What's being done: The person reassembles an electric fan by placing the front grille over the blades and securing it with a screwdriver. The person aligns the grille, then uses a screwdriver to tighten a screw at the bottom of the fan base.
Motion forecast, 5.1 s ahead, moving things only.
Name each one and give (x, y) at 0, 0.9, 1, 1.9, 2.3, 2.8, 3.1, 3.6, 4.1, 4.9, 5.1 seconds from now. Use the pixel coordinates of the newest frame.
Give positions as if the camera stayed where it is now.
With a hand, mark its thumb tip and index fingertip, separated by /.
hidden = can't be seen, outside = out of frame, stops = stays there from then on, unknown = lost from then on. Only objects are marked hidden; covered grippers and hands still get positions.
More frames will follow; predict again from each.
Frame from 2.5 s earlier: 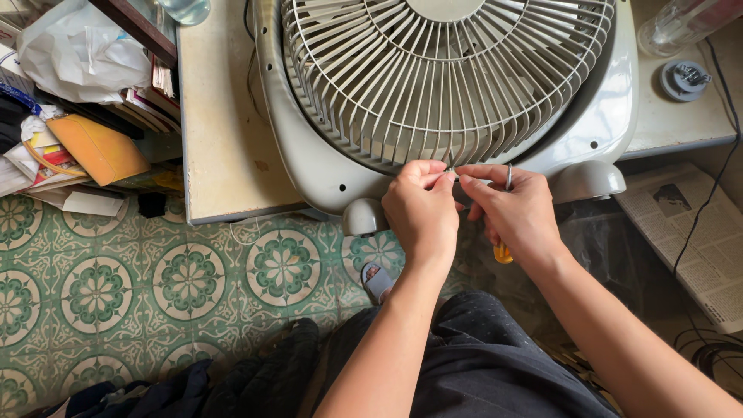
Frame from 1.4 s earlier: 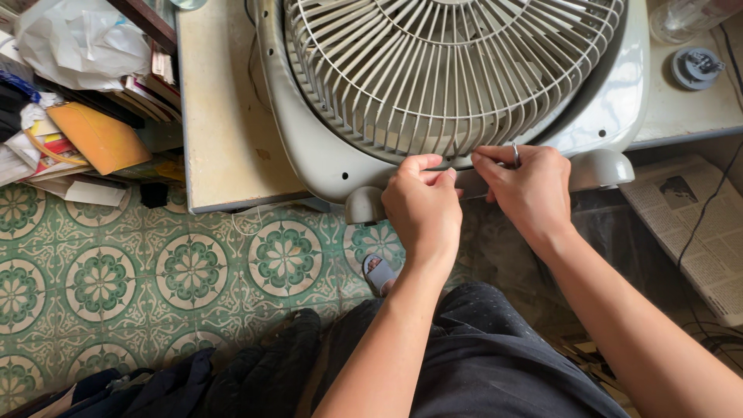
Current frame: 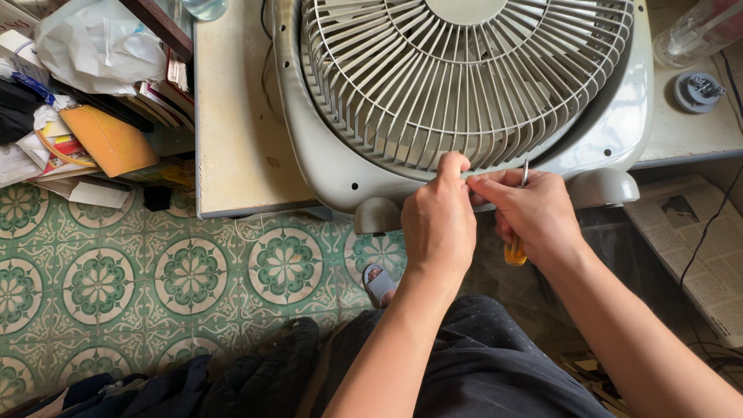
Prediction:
yellow-handled screwdriver: (518, 221) (517, 225) (516, 225) (521, 215) (515, 216) (512, 198) (516, 193) (514, 197) (515, 221) stops
small metal screw: hidden hidden (475, 177) (476, 171) (467, 174) (467, 176) (468, 172) (464, 174) (461, 172) hidden hidden
left hand: (465, 180)/(462, 161) (473, 184)/(468, 173) (475, 180)/(468, 172) (481, 174)/(473, 172) (478, 177)/(465, 168) (461, 176)/(458, 182) (462, 173)/(460, 178) (460, 176)/(456, 179) (456, 172)/(453, 174) (449, 177)/(457, 183) (450, 176)/(457, 182)
right hand: (477, 176)/(475, 191) (488, 180)/(476, 190) (491, 180)/(477, 189) (485, 176)/(479, 183) (475, 179)/(474, 185) (474, 183)/(476, 182) (477, 177)/(481, 172) (473, 180)/(477, 171) (473, 182)/(470, 175) (472, 188)/(460, 180) (474, 190)/(460, 181)

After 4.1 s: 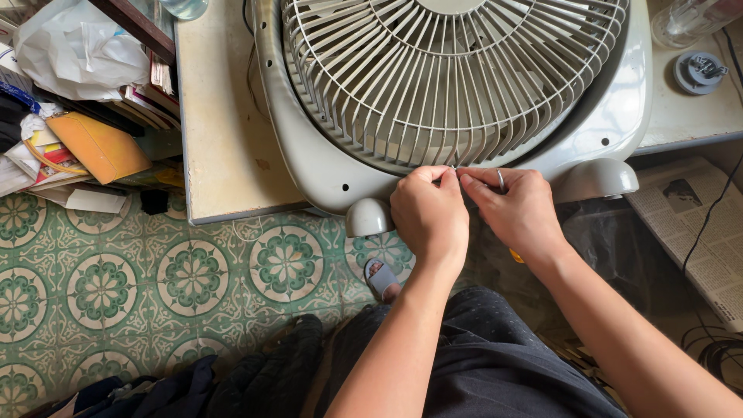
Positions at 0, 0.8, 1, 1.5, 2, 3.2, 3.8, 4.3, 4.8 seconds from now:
yellow-handled screwdriver: (510, 217) (509, 223) (511, 223) (513, 227) (513, 226) (512, 187) (513, 175) (502, 169) (495, 169)
left hand: (449, 168)/(446, 171) (442, 174)/(450, 180) (443, 173)/(451, 179) (443, 174)/(449, 183) (444, 172)/(451, 189) (437, 172)/(450, 193) (442, 174)/(454, 195) (437, 172)/(450, 186) (437, 173)/(450, 187)
right hand: (467, 178)/(464, 171) (466, 184)/(453, 176) (467, 187)/(454, 178) (468, 195)/(454, 173) (468, 192)/(454, 176) (493, 199)/(504, 174) (497, 190)/(500, 161) (491, 180)/(504, 157) (485, 179)/(494, 159)

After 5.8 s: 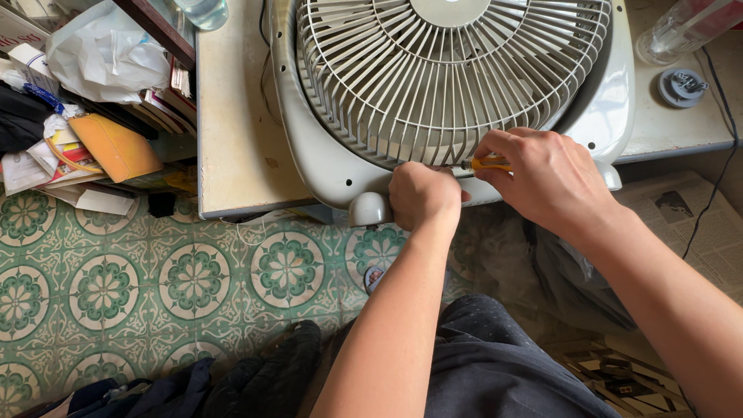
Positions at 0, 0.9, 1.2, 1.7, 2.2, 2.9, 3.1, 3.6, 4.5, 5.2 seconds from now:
yellow-handled screwdriver: (488, 164) (484, 162) (485, 162) (476, 162) (477, 161) (470, 161) (472, 162) (469, 165) (465, 166) (475, 169)
left hand: (441, 168)/(451, 180) (444, 167)/(455, 183) (442, 168)/(450, 183) (447, 178)/(451, 188) (444, 175)/(450, 188) (441, 170)/(446, 178) (443, 175)/(436, 165) (458, 188)/(447, 161) (464, 172)/(456, 166) (469, 177)/(462, 167)
right hand: (480, 175)/(486, 157) (478, 171)/(481, 157) (476, 174)/(479, 156) (482, 167)/(471, 159) (491, 167)/(469, 155) (484, 153)/(466, 152) (484, 150)/(480, 150) (472, 169)/(485, 162) (460, 163)/(486, 165) (473, 180)/(482, 145)

